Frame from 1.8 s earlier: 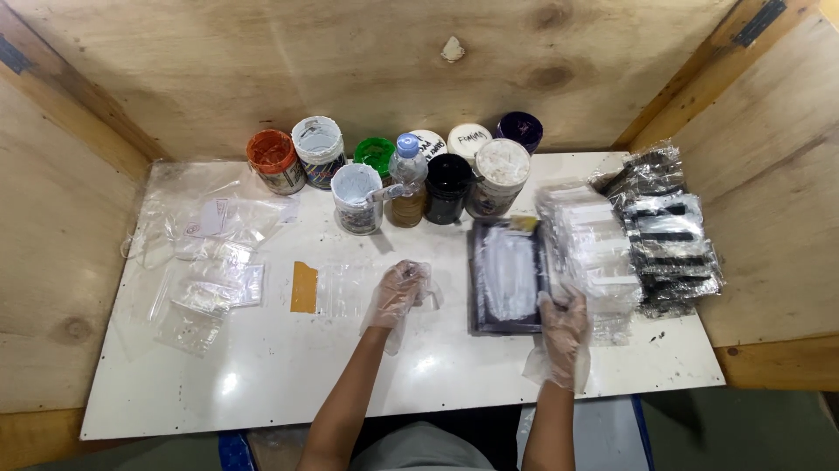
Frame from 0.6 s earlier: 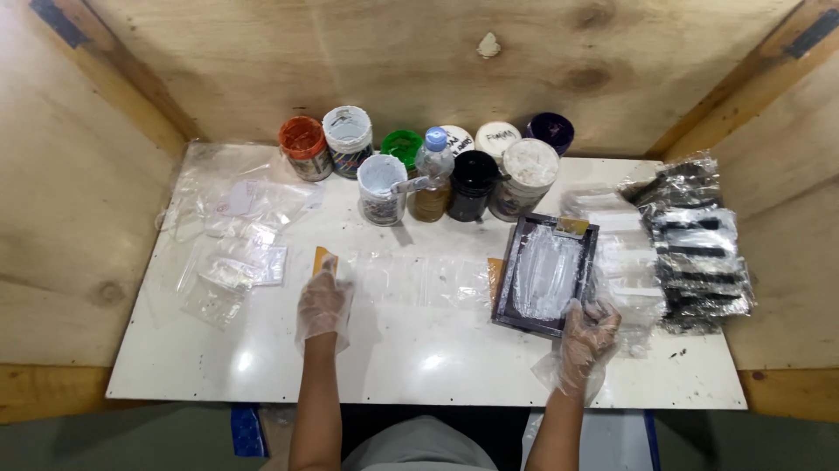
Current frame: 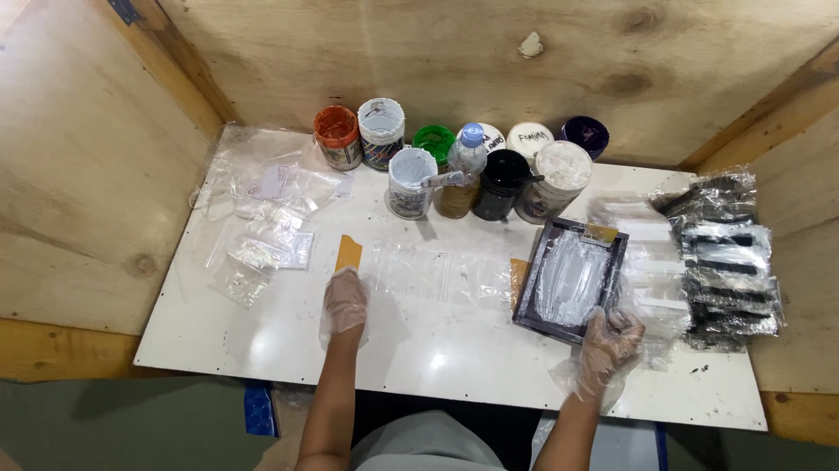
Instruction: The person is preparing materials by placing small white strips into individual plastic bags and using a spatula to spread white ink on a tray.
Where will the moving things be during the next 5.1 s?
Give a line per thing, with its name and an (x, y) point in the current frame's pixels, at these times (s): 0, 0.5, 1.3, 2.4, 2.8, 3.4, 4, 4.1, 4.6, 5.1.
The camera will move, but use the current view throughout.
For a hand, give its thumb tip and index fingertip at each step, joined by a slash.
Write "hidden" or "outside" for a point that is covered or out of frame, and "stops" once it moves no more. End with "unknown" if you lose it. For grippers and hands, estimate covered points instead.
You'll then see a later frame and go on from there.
small yellow squeegee card: (600, 234) (598, 233) (592, 222) stops
left hand: (358, 285)/(353, 286) (356, 292)/(357, 289) (374, 291)/(360, 275) (410, 289)/(390, 268) (504, 322)/(495, 306) (499, 309)/(490, 311) (504, 318)/(497, 318) (504, 318)/(497, 318) (452, 293)/(443, 284) (418, 296)/(403, 280)
right hand: (595, 306)/(619, 310) (600, 306)/(618, 311) (608, 295)/(629, 294) (608, 299)/(629, 299) (603, 296)/(626, 298) stops

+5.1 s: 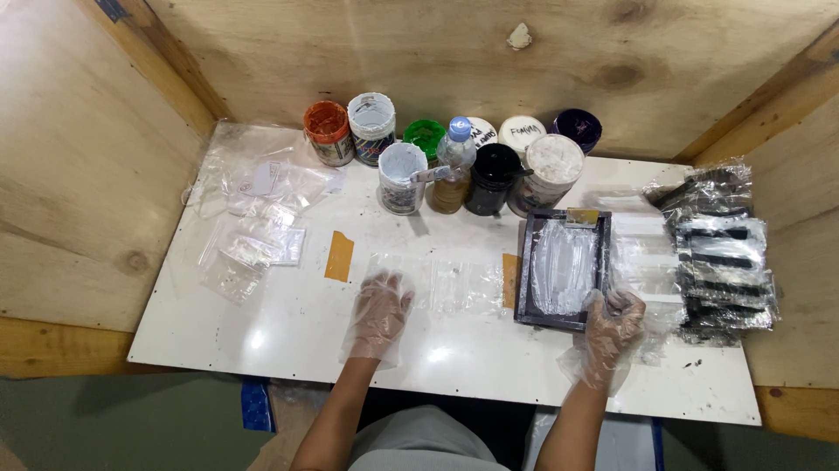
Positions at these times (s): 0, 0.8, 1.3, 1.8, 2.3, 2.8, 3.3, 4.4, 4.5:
dark screen printing frame: (562, 270) (561, 269) (526, 286) (564, 279) (562, 275) (563, 277) (563, 276) (554, 278) (546, 276)
small yellow squeegee card: (582, 216) (581, 217) (540, 234) (600, 231) (595, 230) (595, 231) (595, 230) (585, 229) (576, 227)
left hand: (413, 292)/(398, 276) (371, 288)/(356, 271) (365, 289)/(356, 272) (366, 289)/(349, 264) (412, 298)/(396, 269) (480, 319)/(470, 317) (489, 303)/(476, 310) (457, 298)/(455, 277) (444, 293)/(441, 272)
right hand: (595, 291)/(618, 293) (595, 290)/(615, 293) (559, 307)/(577, 309) (593, 311)/(612, 319) (589, 305)/(607, 309) (597, 307)/(611, 315) (587, 304)/(607, 314) (581, 305)/(598, 315) (575, 306)/(593, 314)

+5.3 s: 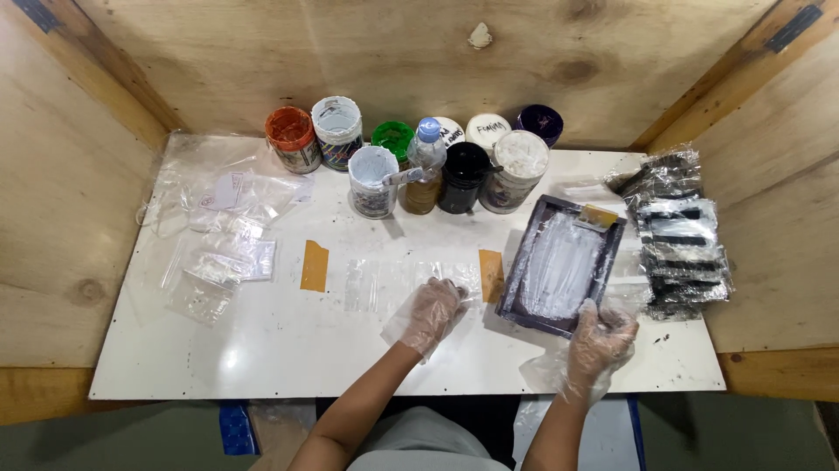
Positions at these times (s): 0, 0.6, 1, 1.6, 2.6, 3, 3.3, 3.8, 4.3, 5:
dark screen printing frame: (562, 267) (538, 269) (537, 268) (531, 273) (488, 280) (483, 283) (492, 283) (522, 283) (472, 283) (468, 285)
small yellow squeegee card: (599, 217) (569, 221) (570, 221) (560, 225) (503, 229) (492, 232) (503, 234) (540, 234) (477, 233) (474, 237)
left hand: (440, 290)/(453, 283) (469, 314)/(454, 289) (463, 307)/(440, 280) (395, 297)/(381, 270) (350, 283)/(342, 291) (350, 286)/(336, 293) (354, 283)/(344, 274) (351, 289)/(332, 278) (345, 285)/(327, 279) (340, 301)/(342, 289)
right hand: (593, 303)/(612, 311) (569, 299)/(587, 307) (568, 297)/(586, 306) (562, 299)/(578, 307) (515, 302)/(531, 305) (516, 301)/(530, 303) (526, 304)/(537, 301) (557, 302)/(572, 303) (507, 294)/(519, 295) (497, 298)/(507, 290)

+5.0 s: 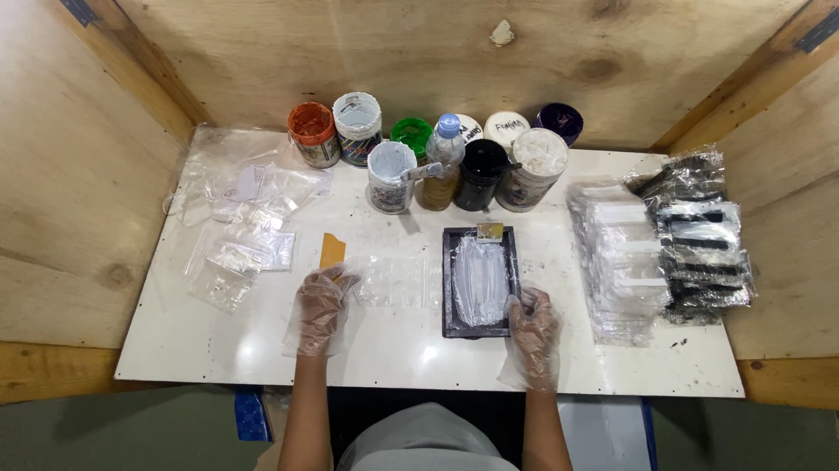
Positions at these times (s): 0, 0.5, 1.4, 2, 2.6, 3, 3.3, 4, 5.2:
long ink spatula: (422, 171) (422, 171) (422, 171) (422, 171) (430, 171) (466, 188) (517, 236) (549, 269) (555, 278)
left hand: (354, 294)/(355, 282) (362, 284)/(354, 274) (340, 279)/(339, 265) (389, 287)/(388, 264) (378, 286)/(375, 265) (383, 289)/(378, 269) (390, 289)/(385, 269) (401, 289)/(394, 269) (399, 294)/(392, 274)
right hand: (510, 295)/(521, 288) (507, 299)/(517, 293) (529, 287)/(538, 274) (391, 179)/(416, 149) (408, 162)/(426, 154) (508, 201)/(509, 195) (572, 244)/(578, 243) (597, 274)/(618, 267) (609, 291)/(634, 272)

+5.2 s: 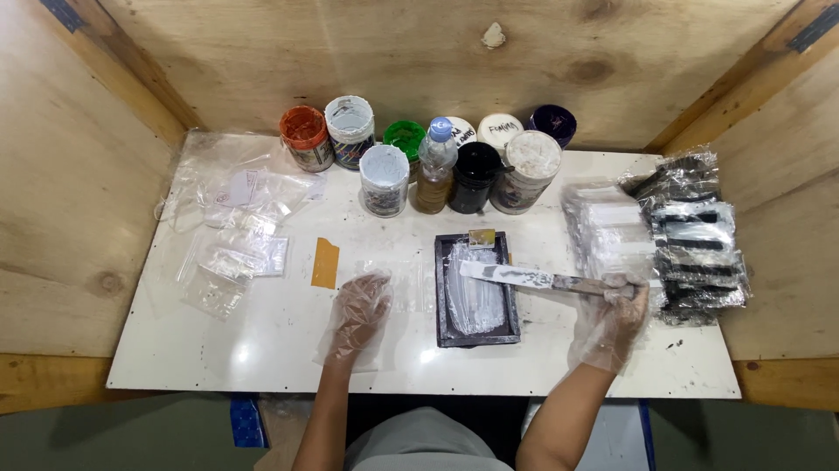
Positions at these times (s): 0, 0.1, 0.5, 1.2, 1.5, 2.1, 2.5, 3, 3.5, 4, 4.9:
long ink spatula: (551, 280) (551, 282) (550, 284) (541, 284) (546, 288) (550, 286) (542, 274) (543, 280) (545, 276) (550, 282) (534, 292)
left hand: (394, 298)/(387, 278) (392, 300)/(385, 282) (393, 297)/(386, 280) (388, 299)/(383, 282) (388, 297)/(384, 281) (391, 295)/(383, 280) (390, 298)/(384, 281) (392, 296)/(381, 282) (392, 297)/(381, 283) (392, 298)/(381, 284) (530, 305)/(527, 294)
right hand: (604, 294)/(629, 274) (614, 297)/(637, 276) (611, 290)/(638, 279) (595, 283)/(589, 303) (611, 287)/(608, 307) (626, 280)/(622, 293) (633, 286)/(625, 290) (604, 283)/(616, 289) (619, 271)/(624, 273) (632, 283)/(628, 281) (574, 303)/(579, 289)

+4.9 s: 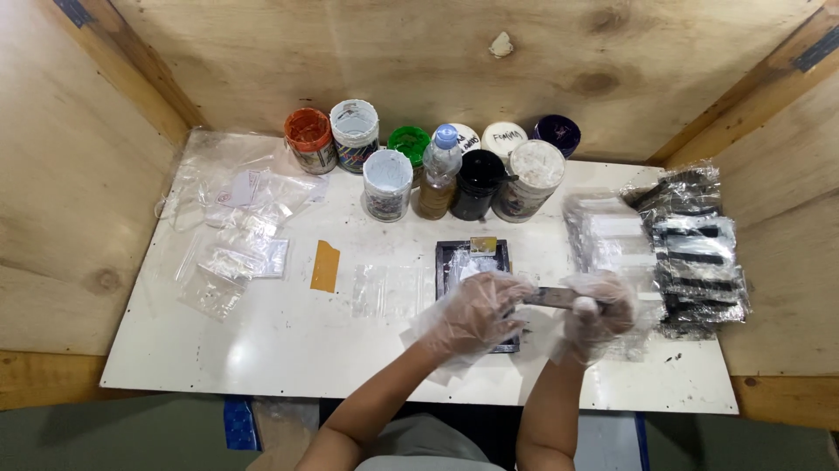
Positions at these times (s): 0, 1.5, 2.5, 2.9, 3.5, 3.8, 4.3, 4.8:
long ink spatula: (535, 296) (316, 167) (348, 149) stops
small yellow squeegee card: (482, 245) (482, 245) (486, 242) (480, 254) (476, 261) (475, 266) (474, 270) (476, 300)
left hand: (531, 309)/(529, 298) (315, 178)/(295, 165) (378, 206)/(350, 185) (428, 252)/(442, 240) (448, 268)/(443, 268) (458, 304)/(446, 275) (454, 305)/(438, 276) (451, 302)/(445, 273)
right hand: (575, 308)/(580, 295) (532, 234)/(525, 238) (494, 246)/(497, 223) (485, 253)/(486, 237) (480, 260)/(480, 256) (482, 268)/(495, 271) (477, 267)/(496, 255) (483, 297)/(484, 306)

